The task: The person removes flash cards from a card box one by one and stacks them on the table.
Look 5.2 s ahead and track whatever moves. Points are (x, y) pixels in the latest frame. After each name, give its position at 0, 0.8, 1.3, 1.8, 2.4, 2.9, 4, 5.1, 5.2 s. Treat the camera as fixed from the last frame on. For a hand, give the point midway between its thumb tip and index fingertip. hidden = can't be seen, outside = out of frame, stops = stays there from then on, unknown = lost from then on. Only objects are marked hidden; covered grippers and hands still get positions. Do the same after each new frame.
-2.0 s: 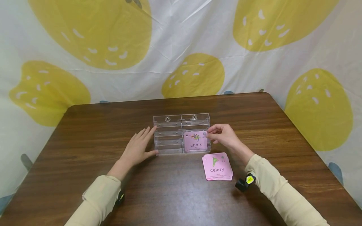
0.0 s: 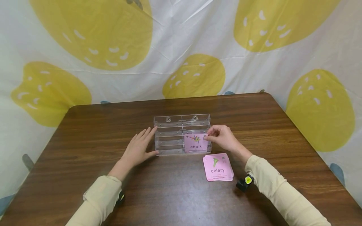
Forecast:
pink chalk flash card: (196, 143) (199, 141) (199, 138) (201, 134) (205, 141) (210, 148) (217, 165) stops
right hand: (207, 136) (208, 132) (210, 128) (211, 125) (215, 130) (219, 136) (223, 150) stops

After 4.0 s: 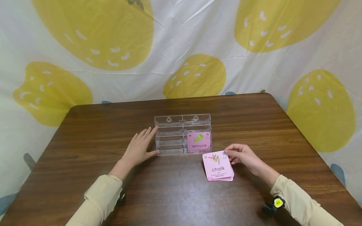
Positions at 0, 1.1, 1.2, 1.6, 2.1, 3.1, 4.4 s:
right hand: (224, 150) (225, 153) (225, 153) (229, 150) (224, 140) (213, 133) (210, 135)

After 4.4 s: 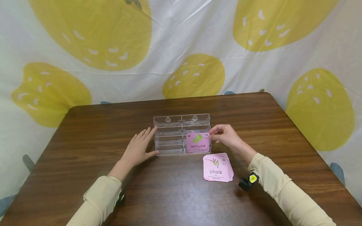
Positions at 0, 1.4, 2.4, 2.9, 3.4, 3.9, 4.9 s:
pink lettuce flash card: (198, 143) (203, 140) (213, 157) (217, 165) (216, 167) (216, 167) (218, 167)
right hand: (209, 135) (215, 132) (224, 145) (226, 152) (225, 154) (225, 154) (228, 151)

